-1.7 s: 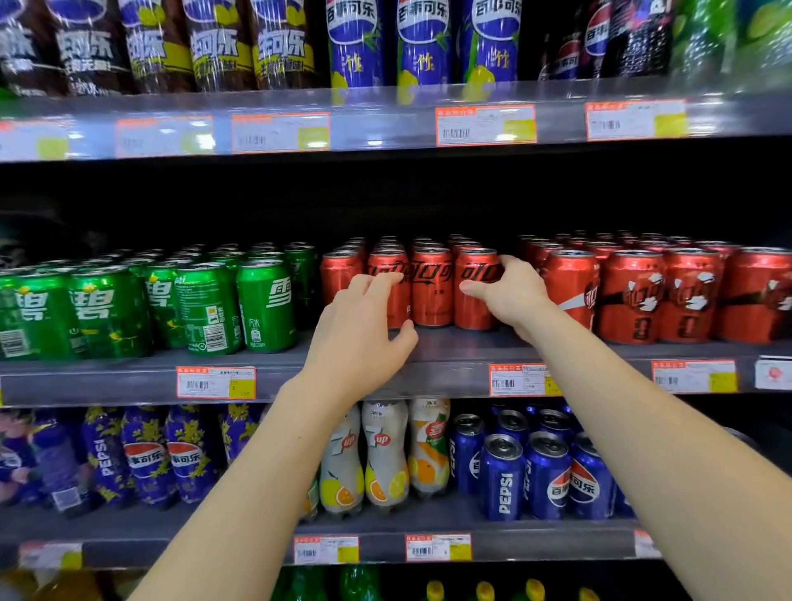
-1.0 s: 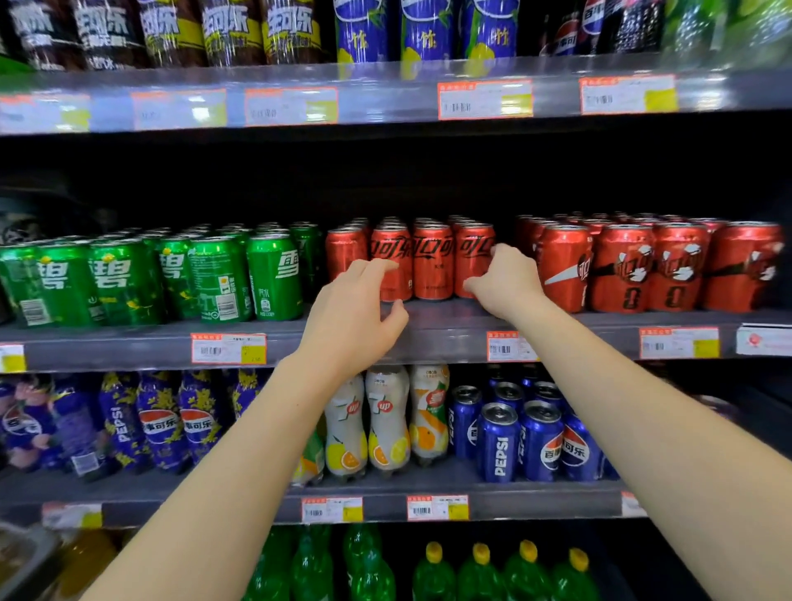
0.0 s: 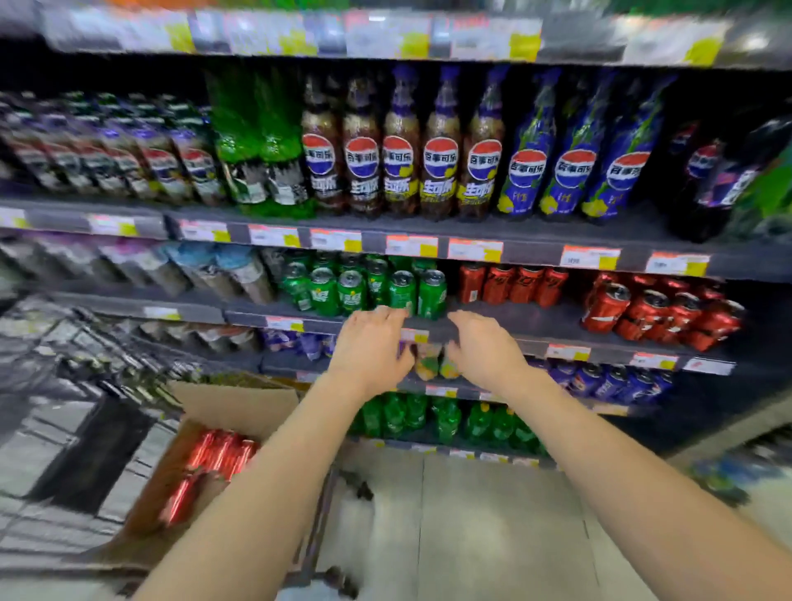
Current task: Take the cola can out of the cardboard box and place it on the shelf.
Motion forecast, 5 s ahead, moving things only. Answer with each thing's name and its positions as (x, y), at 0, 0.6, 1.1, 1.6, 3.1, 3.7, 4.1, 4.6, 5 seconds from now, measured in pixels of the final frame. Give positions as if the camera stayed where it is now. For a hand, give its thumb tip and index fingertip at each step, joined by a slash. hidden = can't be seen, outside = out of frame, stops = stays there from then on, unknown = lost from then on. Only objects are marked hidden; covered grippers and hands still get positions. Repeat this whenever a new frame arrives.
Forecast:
red cola can: (244, 457) (244, 457) (244, 457) (244, 457) (259, 464) (228, 429) (210, 381) (298, 401) (450, 460)
red cola can: (222, 452) (222, 452) (222, 452) (222, 452) (235, 454) (184, 425) (148, 368) (207, 379) (337, 452)
left hand: (408, 346)/(402, 310) (161, 571)/(145, 503) outside/(4, 510) (74, 489)/(84, 468) (242, 459)/(229, 445) (189, 438)/(189, 409) (154, 383)/(159, 346) (221, 403)/(218, 334) (361, 487)/(344, 389)
right hand: (454, 343)/(453, 317) (243, 538)/(254, 484) (116, 512)/(140, 480) (142, 480)/(164, 465) (241, 461)/(270, 455) (204, 427)/(240, 416) (177, 386)/(226, 357) (248, 416)/(312, 365) (410, 489)/(471, 414)

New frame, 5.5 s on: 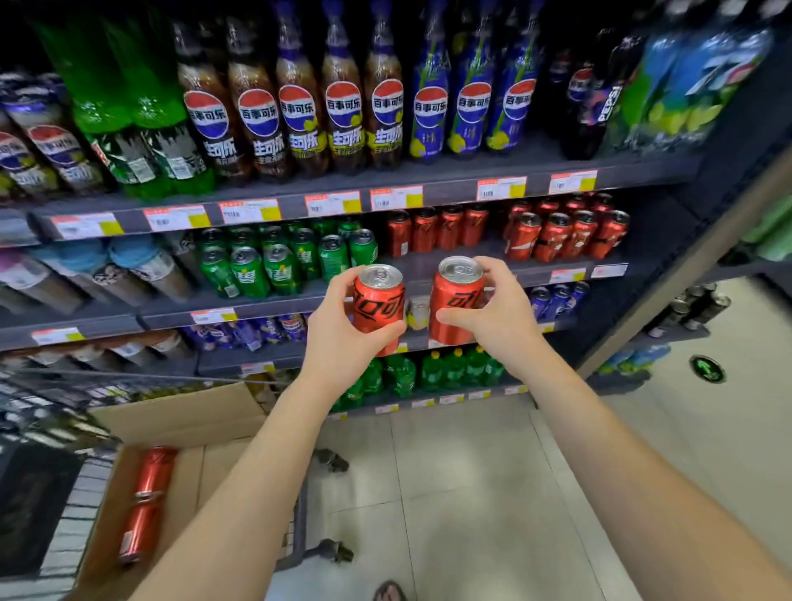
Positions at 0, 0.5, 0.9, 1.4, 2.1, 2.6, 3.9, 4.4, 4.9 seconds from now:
red cola can: (455, 301) (434, 274) (416, 256) (407, 251) stops
red cola can: (377, 310) (393, 288) (394, 296) (404, 318) (406, 317) (405, 314) (434, 254) stops
left hand: (403, 326)/(371, 270) (412, 297)/(384, 259) (408, 300)/(383, 271) (418, 319)/(398, 298) (420, 320)/(401, 296) (419, 316)/(398, 294) (417, 284)/(402, 265) (418, 284)/(403, 266) (397, 312)/(378, 277)
right hand: (439, 314)/(466, 265) (425, 286)/(435, 248) (404, 264)/(412, 235) (396, 262)/(408, 232) (396, 260)/(415, 230) (401, 257)/(420, 231) (425, 257)/(434, 231) (436, 262)/(455, 235) (439, 303)/(435, 273)

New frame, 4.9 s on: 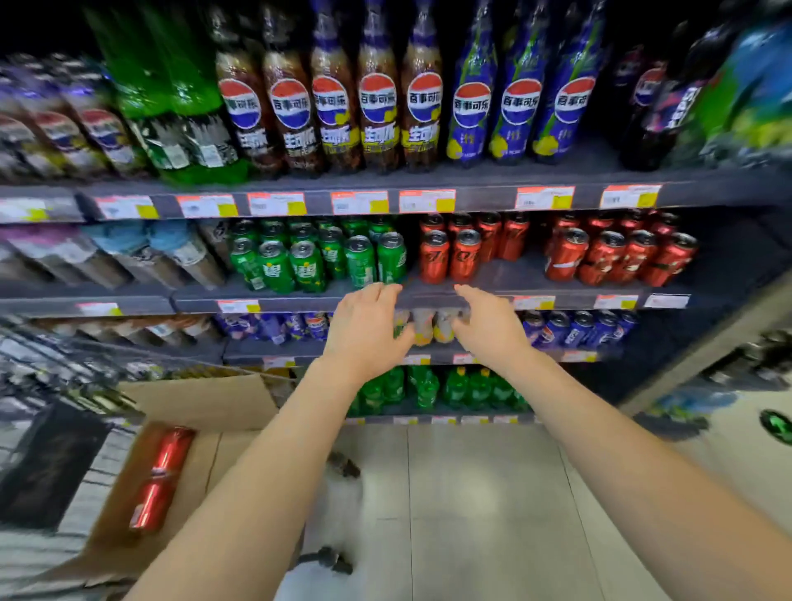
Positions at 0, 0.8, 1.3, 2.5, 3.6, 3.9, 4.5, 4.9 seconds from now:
red cola can: (172, 452) (172, 452) (172, 452) (168, 450) (167, 437) (116, 429) (84, 481) (283, 506)
red cola can: (151, 504) (151, 504) (151, 504) (156, 497) (130, 453) (86, 431) (51, 431) (216, 458)
left hand: (411, 322)/(395, 283) outside/(10, 563) outside (143, 506)/(133, 489) (125, 460)/(111, 437) (71, 448)/(65, 406) (3, 479)/(17, 393) (199, 517)/(190, 419)
right hand: (458, 317)/(459, 284) (132, 570)/(143, 491) (25, 536)/(61, 489) (152, 451)/(169, 451) (143, 447)/(180, 424) (80, 438)/(137, 405) (43, 493)/(121, 440) (235, 518)/(319, 449)

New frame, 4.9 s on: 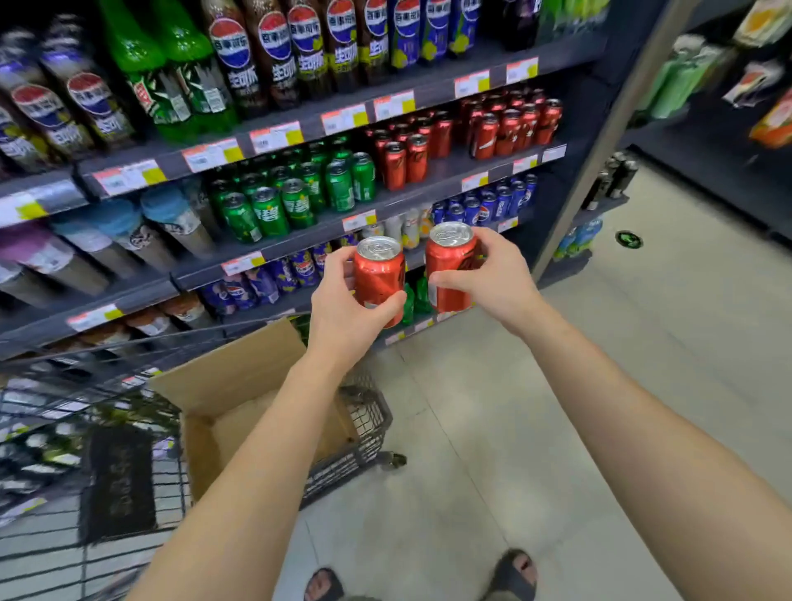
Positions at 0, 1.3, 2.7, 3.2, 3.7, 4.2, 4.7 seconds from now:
red cola can: (450, 266) (484, 146) (438, 149) stops
red cola can: (379, 281) (445, 154) (444, 172) (448, 167) (461, 147) stops
left hand: (403, 296)/(362, 251) (460, 165)/(432, 141) (457, 180)/(433, 162) (460, 174)/(435, 157) (448, 162)/(433, 141) (407, 169)/(384, 160) (402, 174)/(379, 166)
right hand: (429, 280)/(450, 236) (473, 155)/(480, 135) (435, 163)/(443, 139) (457, 147)/(450, 143) (460, 151)/(464, 135) (448, 147)/(464, 132) (450, 156)/(464, 137)

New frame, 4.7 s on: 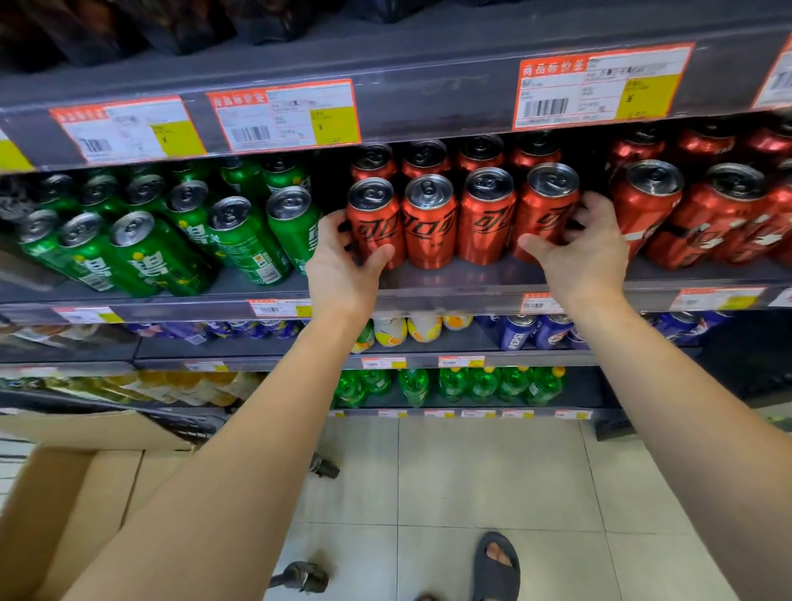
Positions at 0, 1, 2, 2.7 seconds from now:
red cola can: (544, 212) (547, 204) (531, 225) (538, 217)
left hand: (390, 247)/(349, 216) (398, 251)/(342, 229) (422, 256)/(390, 245) (431, 245)/(400, 235)
right hand: (517, 237)/(575, 198) (413, 228)/(436, 171) (473, 214)/(491, 170) (512, 178)/(529, 129)

